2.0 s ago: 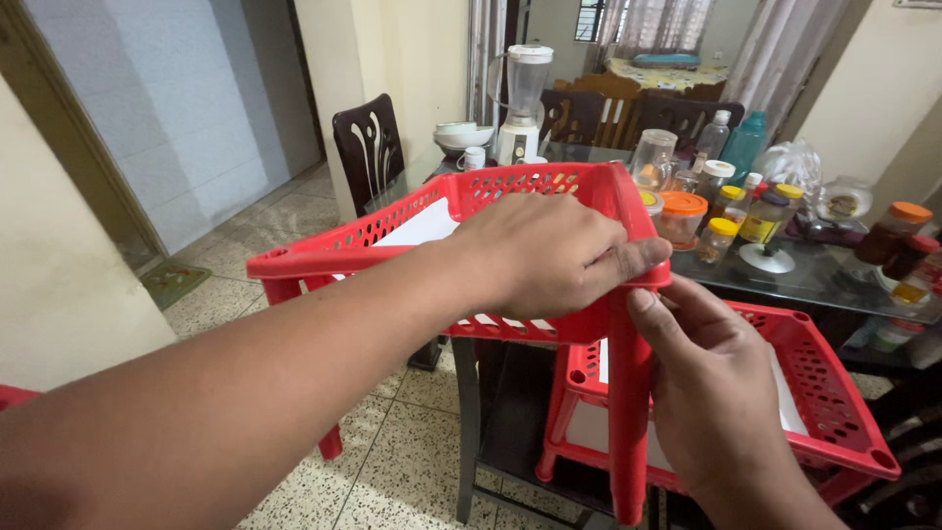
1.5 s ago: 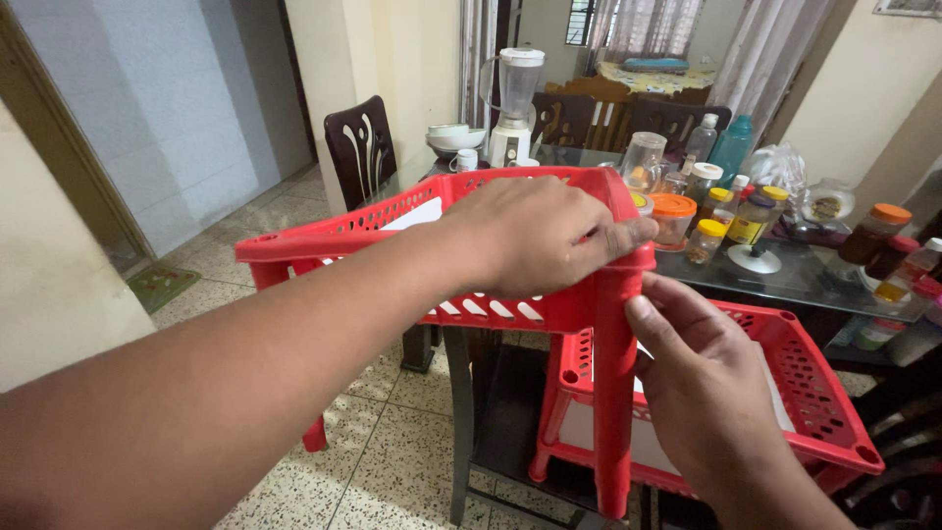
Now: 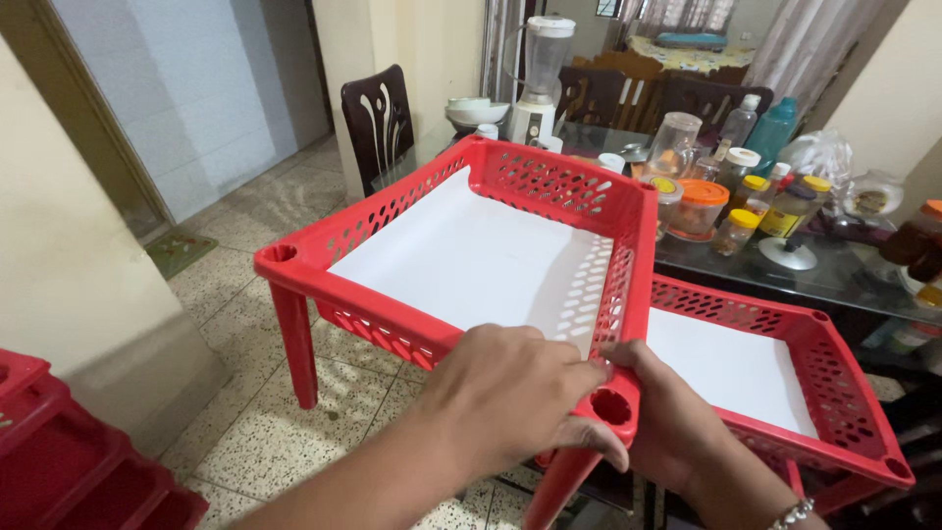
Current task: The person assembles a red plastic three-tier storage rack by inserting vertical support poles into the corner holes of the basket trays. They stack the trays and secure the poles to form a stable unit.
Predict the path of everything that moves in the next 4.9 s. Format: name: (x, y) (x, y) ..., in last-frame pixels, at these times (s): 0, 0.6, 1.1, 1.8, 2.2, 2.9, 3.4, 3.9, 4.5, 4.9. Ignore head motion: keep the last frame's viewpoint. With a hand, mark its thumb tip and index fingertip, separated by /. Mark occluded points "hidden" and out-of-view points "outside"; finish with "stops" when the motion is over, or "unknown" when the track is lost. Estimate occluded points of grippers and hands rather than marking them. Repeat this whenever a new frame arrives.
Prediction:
red plastic basket tray with four legs: (478, 272) (524, 267) (710, 242) (879, 237) (858, 246) (834, 245) (828, 252) stops
left hand: (627, 461)/(585, 381) (530, 363)/(412, 296) (612, 300)/(597, 280) (710, 206)/(732, 222) (713, 218)/(720, 229) (690, 174)/(711, 199) (677, 184)/(697, 206) (679, 201)/(692, 216) (657, 223)/(665, 235) (654, 220)/(658, 232)
right hand: (609, 347)/(560, 359) (675, 398)/(635, 381) (769, 377)/(738, 334) outside outside outside outside outside outside outside

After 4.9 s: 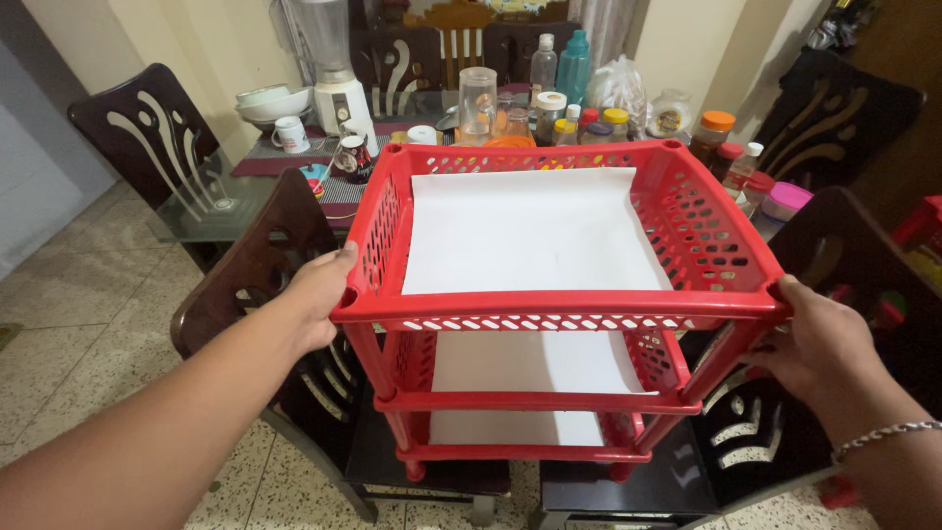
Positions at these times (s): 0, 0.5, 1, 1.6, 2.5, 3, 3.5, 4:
red plastic basket tray with four legs: (537, 243) (539, 245) (538, 246) (540, 245) (506, 244) (500, 245) (494, 236) (505, 258)
red plastic two-tier rack: (530, 386) (530, 386) (530, 386) (525, 381) (512, 381) (458, 367) (459, 368) (511, 386)
left hand: (350, 245)/(372, 250) (357, 250)/(378, 260) (357, 252)/(379, 259) (403, 392)/(398, 373) (396, 396)/(383, 389) (370, 404)/(374, 400) (374, 403)/(379, 394) (391, 413)/(395, 410)
right hand: (787, 278)/(760, 287) (784, 292)/(757, 297) (788, 292)/(763, 301) (792, 291)/(760, 294) (420, 456)/(406, 441) (376, 405)/(380, 392) (381, 420)/(378, 406) (373, 446)/(340, 425)

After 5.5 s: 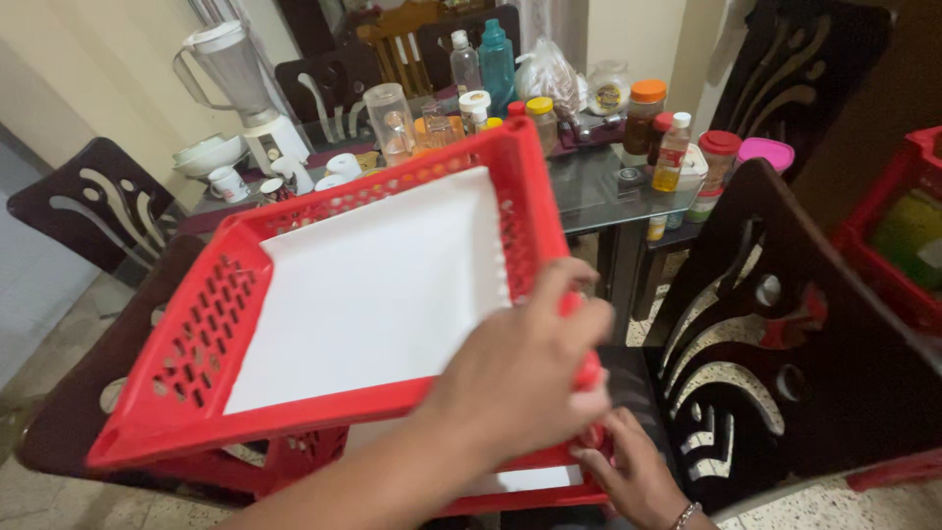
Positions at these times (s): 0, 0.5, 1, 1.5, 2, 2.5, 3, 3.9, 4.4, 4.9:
red plastic basket tray with four legs: (368, 302) (250, 297) (262, 290) (261, 279) (259, 274) (263, 267) (263, 270) (249, 291) (257, 301) (228, 340)
red plastic two-tier rack: (471, 468) (445, 416) (458, 411) (464, 414) (472, 402) (467, 407) (469, 409) (480, 400) (480, 402) (428, 422)
left hand: (591, 384)/(586, 336) (372, 333)/(369, 292) (426, 417)/(419, 355) (461, 415)/(439, 383) (466, 428)/(437, 401) (490, 436)/(469, 407) (471, 423)/(459, 403) (457, 463)/(420, 415) (460, 478)/(435, 440) (350, 244)/(286, 168)
right hand: (578, 453)/(587, 432) (536, 463)/(530, 401) (511, 445)/(535, 444) (527, 446)/(537, 447) (528, 437)/(534, 433) (523, 429)/(535, 425) (522, 443)/(530, 429) (525, 459)/(538, 454) (534, 355)/(531, 349) (464, 339)/(486, 326)

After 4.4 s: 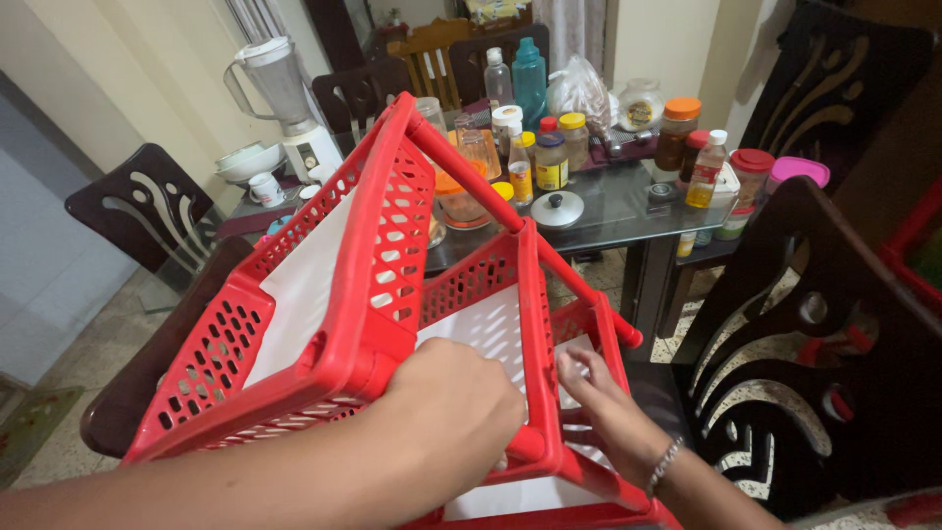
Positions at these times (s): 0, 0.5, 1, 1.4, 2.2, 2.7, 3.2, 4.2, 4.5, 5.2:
red plastic basket tray with four legs: (312, 294) (277, 330) (308, 278) (338, 270) (333, 297) (313, 294) (228, 350) (278, 309) (282, 288) (261, 304)
red plastic two-tier rack: (508, 405) (457, 420) (475, 402) (482, 408) (486, 432) (485, 438) (468, 463) (470, 448) (475, 451) (464, 454)
left hand: (489, 469)/(466, 433) (397, 246)/(344, 176) (407, 187)/(421, 186) (432, 231)/(440, 168) (357, 289)/(347, 244) (332, 287)/(330, 206) (478, 312)/(467, 280) (496, 330)/(516, 326) (522, 347)/(524, 321) (511, 343)/(495, 318)
right hand: (562, 362)/(559, 357) (495, 343)/(516, 332) (521, 341)/(533, 333) (514, 371)/(539, 350) (539, 416)/(564, 388) (573, 374)/(567, 330) (540, 404)/(542, 355) (550, 387)/(548, 384) (549, 375)/(542, 357) (546, 355)/(543, 372)

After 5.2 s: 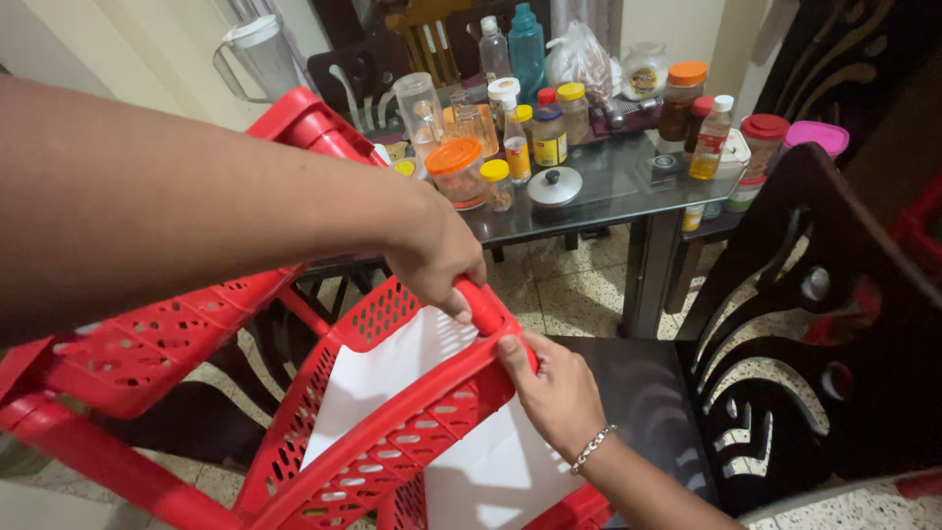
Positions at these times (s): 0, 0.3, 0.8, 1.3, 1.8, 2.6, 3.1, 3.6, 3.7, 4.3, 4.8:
red plastic basket tray with four legs: (191, 294) (187, 308) (232, 246) (221, 265) (236, 266) (214, 235) (212, 261) (232, 250) (232, 249) (223, 260) (214, 253)
red plastic two-tier rack: (419, 434) (422, 429) (417, 428) (414, 422) (412, 432) (406, 408) (398, 425) (395, 426) (395, 426) (394, 421) (397, 412)
left hand: (461, 325)/(454, 297) (457, 340)/(462, 311) (459, 326)/(445, 267) (443, 307)/(454, 274) (452, 331)/(438, 289) (424, 278)/(402, 231) (403, 303)/(374, 245) (400, 306)/(390, 254) (403, 303)/(397, 253) (399, 304)/(401, 261) (412, 283)/(464, 282)
right hand: (502, 336)/(510, 350) (499, 340)/(505, 357) (502, 313)/(486, 348) (536, 291)/(490, 337) (495, 305)/(485, 341) (489, 380)/(510, 373) (496, 408)/(514, 414) (492, 438)/(501, 444) (489, 429)/(500, 434) (490, 408)/(500, 415) (567, 483)/(561, 458)

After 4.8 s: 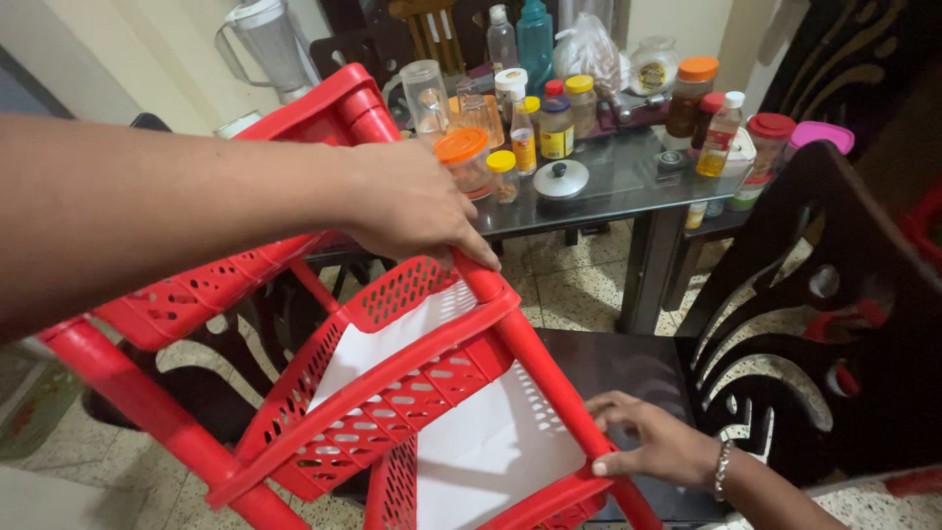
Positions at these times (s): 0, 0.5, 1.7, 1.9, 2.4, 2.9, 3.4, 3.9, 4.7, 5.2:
red plastic basket tray with four legs: (250, 236) (253, 228) (265, 238) (260, 235) (292, 214) (272, 227) (281, 231) (294, 246) (267, 199) (283, 175)
red plastic two-tier rack: (419, 405) (415, 402) (420, 407) (415, 411) (406, 404) (411, 406) (412, 414) (414, 422) (383, 410) (379, 404)
left hand: (447, 269)/(497, 269) (422, 261)/(467, 259) (442, 279)/(485, 280) (438, 289)/(488, 289) (453, 307)/(483, 292) (446, 306)/(456, 275) (460, 317)/(477, 289) (471, 321)/(502, 312) (397, 314)/(424, 284) (466, 303)/(426, 308)
right hand: (594, 475)/(586, 451) (625, 469)/(604, 464) (575, 446)/(600, 442) (573, 449)/(591, 445) (574, 390)/(575, 384) (509, 317)/(504, 349) (509, 310)/(515, 329) (530, 314)/(539, 333) (472, 425)/(471, 391) (452, 440)/(464, 387)

